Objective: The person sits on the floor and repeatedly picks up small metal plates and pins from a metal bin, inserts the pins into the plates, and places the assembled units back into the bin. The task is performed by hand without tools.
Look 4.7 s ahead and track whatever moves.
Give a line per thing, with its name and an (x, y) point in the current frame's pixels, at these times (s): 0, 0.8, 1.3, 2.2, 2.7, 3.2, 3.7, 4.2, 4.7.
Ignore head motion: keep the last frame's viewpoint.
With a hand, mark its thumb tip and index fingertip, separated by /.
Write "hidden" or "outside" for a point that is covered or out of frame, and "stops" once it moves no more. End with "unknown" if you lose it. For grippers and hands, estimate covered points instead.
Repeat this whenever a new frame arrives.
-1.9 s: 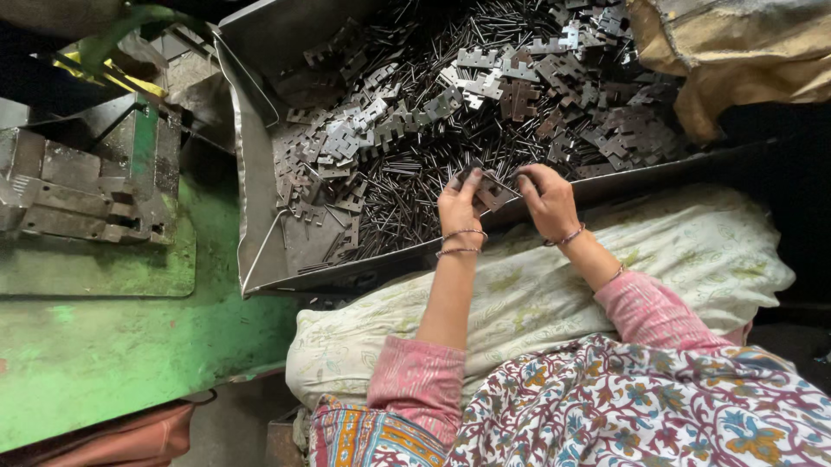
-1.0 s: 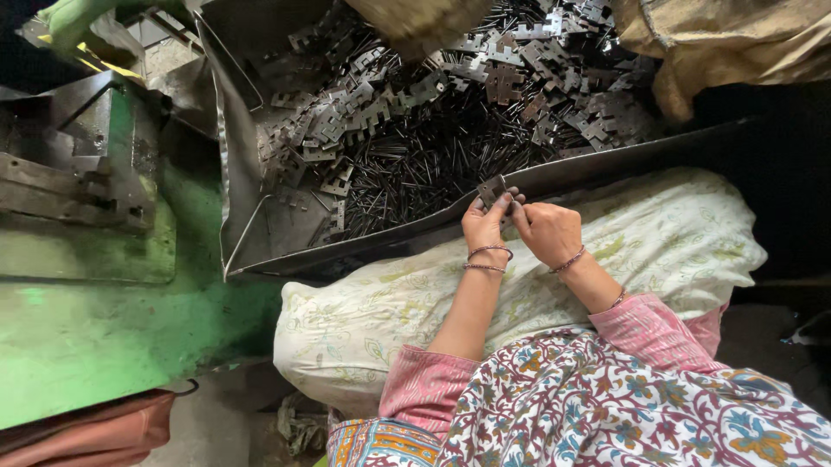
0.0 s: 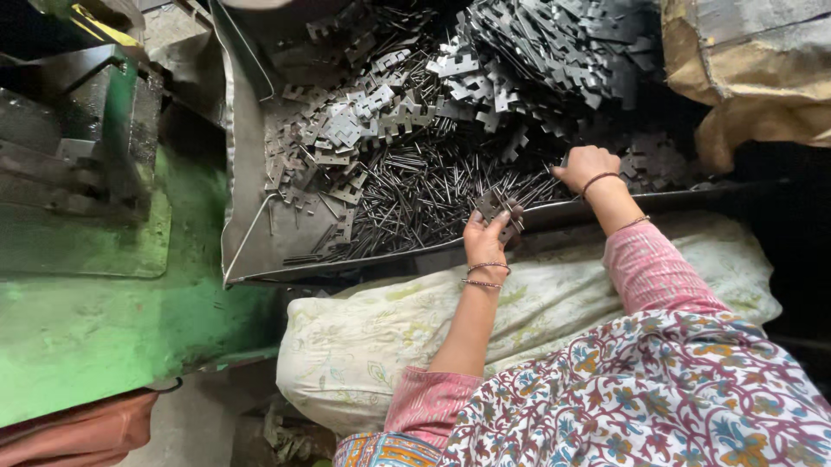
dark notched hinge plate: (496, 213) (516, 239) (519, 236) (555, 175) hidden hidden hidden hidden hidden
notched metal hinge plate: hidden (527, 227) (529, 224) (555, 175) hidden hidden hidden hidden hidden
notched metal hinge plate: hidden hidden hidden hidden hidden hidden hidden (390, 135) (414, 158)
left hand: (506, 212)/(500, 198) (511, 217)/(517, 213) (511, 220)/(519, 213) (494, 205)/(496, 191) (474, 184)/(464, 180) (472, 193)/(464, 196) (387, 149)/(386, 136) (387, 152)/(381, 134) (403, 164)/(407, 156)
right hand: (554, 172)/(578, 167) (537, 215)/(529, 208) (532, 204)/(518, 191) (573, 193)/(568, 169) unknown

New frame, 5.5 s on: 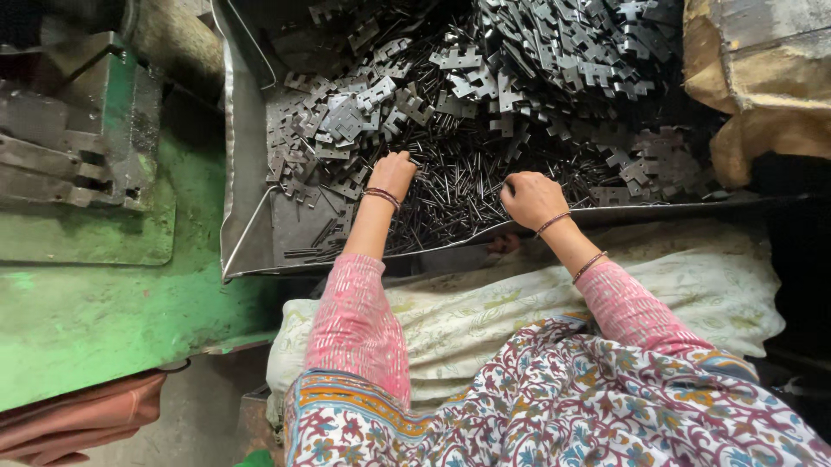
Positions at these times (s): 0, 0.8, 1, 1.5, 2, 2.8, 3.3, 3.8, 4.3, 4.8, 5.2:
notched metal hinge plate: (413, 163) (423, 191) (422, 195) (423, 199) (429, 194) (441, 185) hidden hidden hidden hidden hidden
notched metal hinge plate: hidden hidden (469, 169) (468, 184) (424, 193) (445, 184) hidden hidden hidden hidden hidden
notched metal hinge plate: (413, 106) (413, 106) (413, 106) (413, 106) (413, 106) (413, 106) (413, 106) (413, 106) (403, 102) (442, 158) (450, 202)
left hand: (406, 171)/(409, 173) (432, 191)/(429, 187) (432, 191)/(428, 185) (426, 189)/(422, 183) (410, 180)/(425, 180) (424, 182)/(435, 179) (428, 181)/(439, 175) (430, 176)/(432, 169) (408, 120)/(410, 103) (429, 168)/(431, 165) (435, 205)/(437, 205)
right hand: (504, 187)/(508, 187) (493, 134)/(487, 126) (475, 165)/(475, 161) (476, 192)/(481, 182) (429, 200)/(446, 189) (452, 192)/(446, 175) unknown

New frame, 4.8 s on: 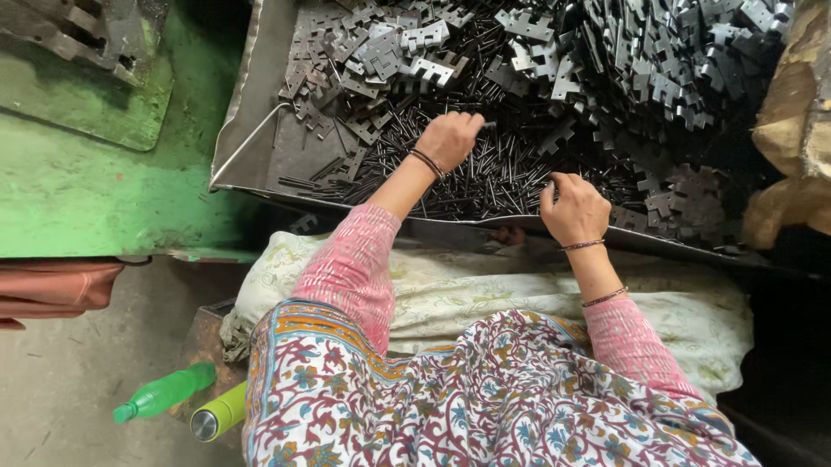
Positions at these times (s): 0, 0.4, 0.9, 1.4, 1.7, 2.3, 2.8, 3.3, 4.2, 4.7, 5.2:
notched metal hinge plate: (486, 125) (477, 174) (479, 137) (475, 166) (474, 165) (479, 179) (478, 182) (479, 178) (501, 150) hidden hidden
notched metal hinge plate: hidden hidden hidden hidden (552, 147) (475, 167) (483, 166) (486, 176) (509, 151) hidden hidden
left hand: (472, 131)/(474, 128) (464, 172)/(466, 173) (481, 144)/(476, 139) (487, 173)/(480, 160) (480, 165)/(479, 153) (475, 158)/(483, 156) (460, 147)/(481, 159) (477, 162)/(487, 161) (480, 146)/(490, 140) (522, 165)/(520, 159) (513, 164)/(508, 166)
right hand: (550, 183)/(553, 176) (550, 182)/(552, 176) (549, 174)/(550, 163) (563, 142)/(562, 133) (553, 162)/(562, 143) (487, 198)/(478, 165) (498, 174)/(501, 157) (495, 166)/(502, 158) (519, 166)/(521, 147) unknown

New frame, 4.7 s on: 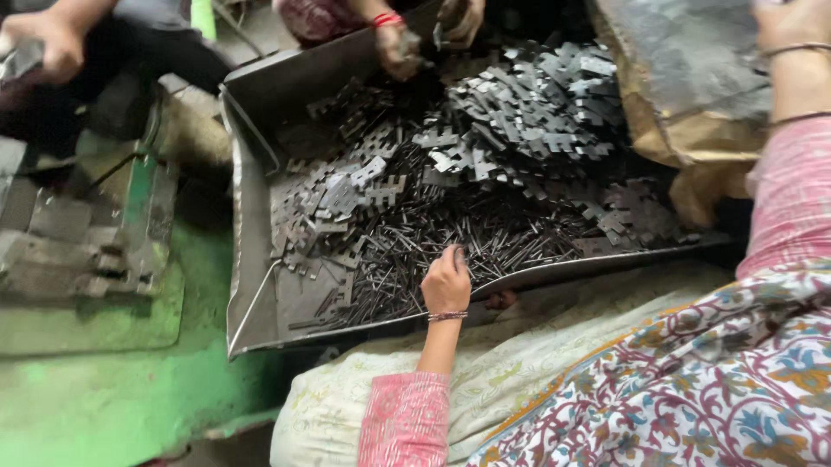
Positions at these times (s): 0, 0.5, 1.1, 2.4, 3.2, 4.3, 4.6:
notched metal hinge plate: (384, 191) (384, 191) (383, 198) (418, 254) (439, 252) (450, 258) (446, 250)
left hand: (460, 251)/(457, 247) (457, 252)/(455, 254) (385, 199)/(369, 197) (409, 256)/(410, 255) (443, 254)/(441, 247) (428, 239)/(446, 248) (425, 241)/(444, 247)

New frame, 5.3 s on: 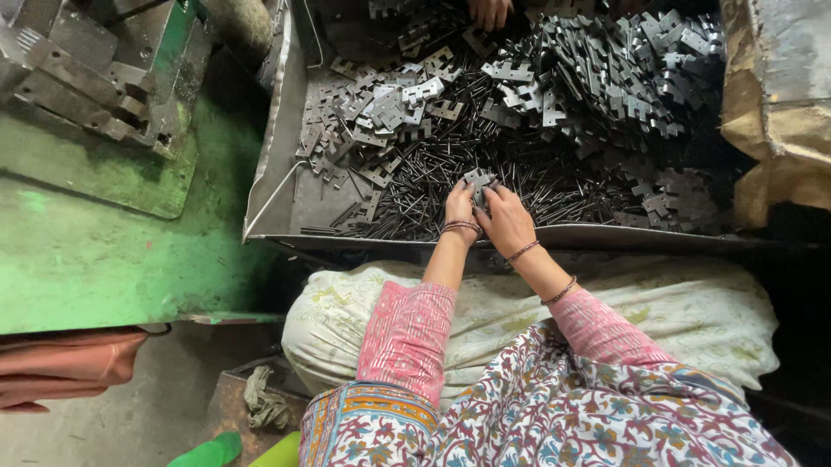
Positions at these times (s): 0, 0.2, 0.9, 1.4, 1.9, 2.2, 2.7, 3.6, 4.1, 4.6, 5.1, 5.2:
notched metal hinge plate: (478, 187) (483, 182) (489, 173) outside hidden hidden hidden hidden hidden hidden hidden hidden
notched metal hinge plate: (482, 185) (485, 180) (494, 176) outside hidden hidden hidden hidden hidden hidden hidden hidden
notched metal hinge plate: hidden hidden hidden hidden hidden hidden (382, 96) (400, 90) (489, 172) (489, 176) stops
left hand: (472, 183)/(481, 174) (475, 183)/(481, 168) (468, 163)/(484, 152) (518, 174)/(518, 173) (510, 180)/(510, 179) (464, 164)/(461, 163) (389, 116)/(385, 98) (398, 121)/(401, 115) (484, 180)/(486, 178) (479, 185)/(479, 183) (502, 182)/(498, 176) (501, 185)/(495, 179)
right hand: (478, 209)/(485, 186) (482, 200)/(492, 186) (505, 169)/(499, 166) outside (770, 65)/(777, 59) (546, 191)/(548, 189) (545, 190)/(545, 190) (547, 189)/(552, 194) stops

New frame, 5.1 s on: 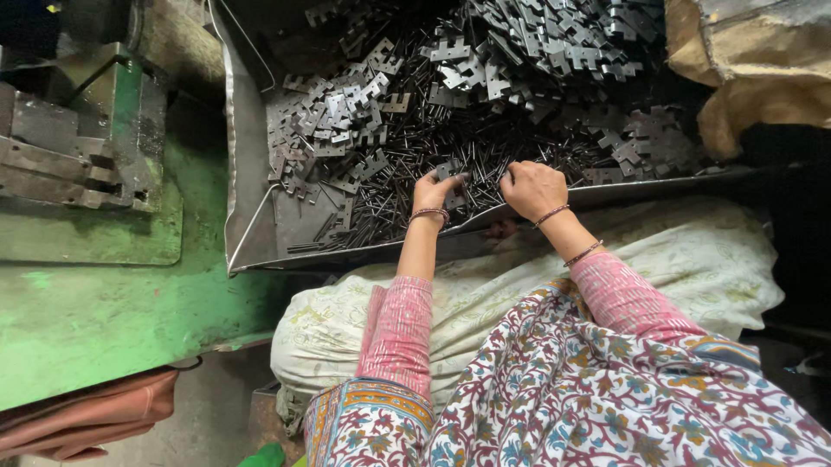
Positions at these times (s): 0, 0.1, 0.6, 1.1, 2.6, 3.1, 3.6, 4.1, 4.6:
notched metal hinge plate: hidden hidden hidden hidden (442, 180) (457, 161) hidden hidden hidden
left hand: (463, 176)/(458, 170) (462, 179)/(457, 173) (459, 181)/(455, 172) (453, 178)/(448, 169) (427, 171)/(442, 172) (442, 168)/(447, 159) (501, 186)/(483, 182) (493, 175)/(483, 178) (354, 182)/(354, 179)
right hand: (507, 173)/(515, 179) (506, 173)/(514, 178) (530, 133)/(545, 125) (513, 157)/(515, 156) (444, 175)/(457, 170) (468, 175)/(465, 151) unknown

